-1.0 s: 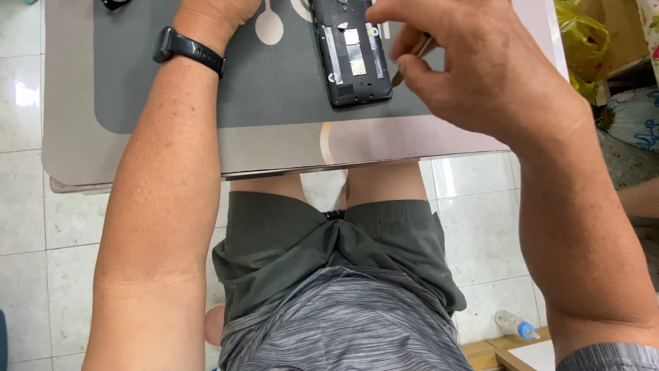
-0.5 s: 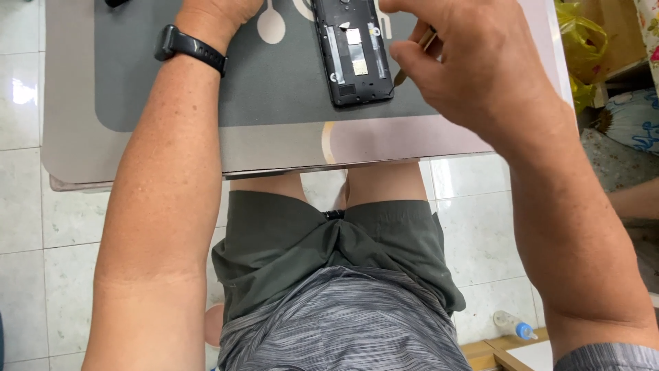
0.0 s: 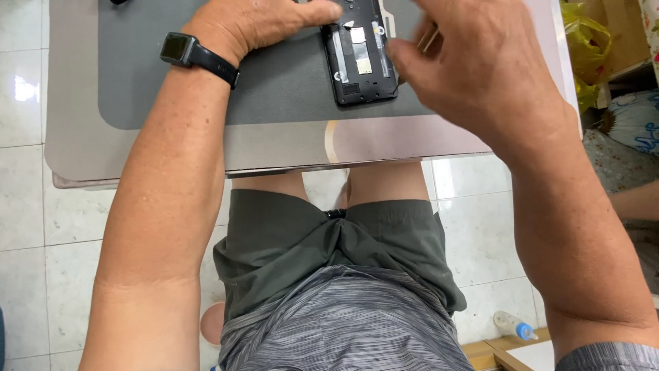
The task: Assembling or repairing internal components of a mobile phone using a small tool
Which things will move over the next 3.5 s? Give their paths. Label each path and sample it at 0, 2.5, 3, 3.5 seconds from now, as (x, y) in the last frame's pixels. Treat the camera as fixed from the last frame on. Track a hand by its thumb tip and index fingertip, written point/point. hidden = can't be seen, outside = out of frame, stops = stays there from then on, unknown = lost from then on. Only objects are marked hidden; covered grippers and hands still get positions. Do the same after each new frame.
small brass-colored screwdriver: (423, 41) (426, 51) (429, 54) (423, 56)
right hand: (410, 44)/(421, 29) (421, 63)/(397, 27) (417, 57)/(396, 25) (407, 54)/(393, 24)

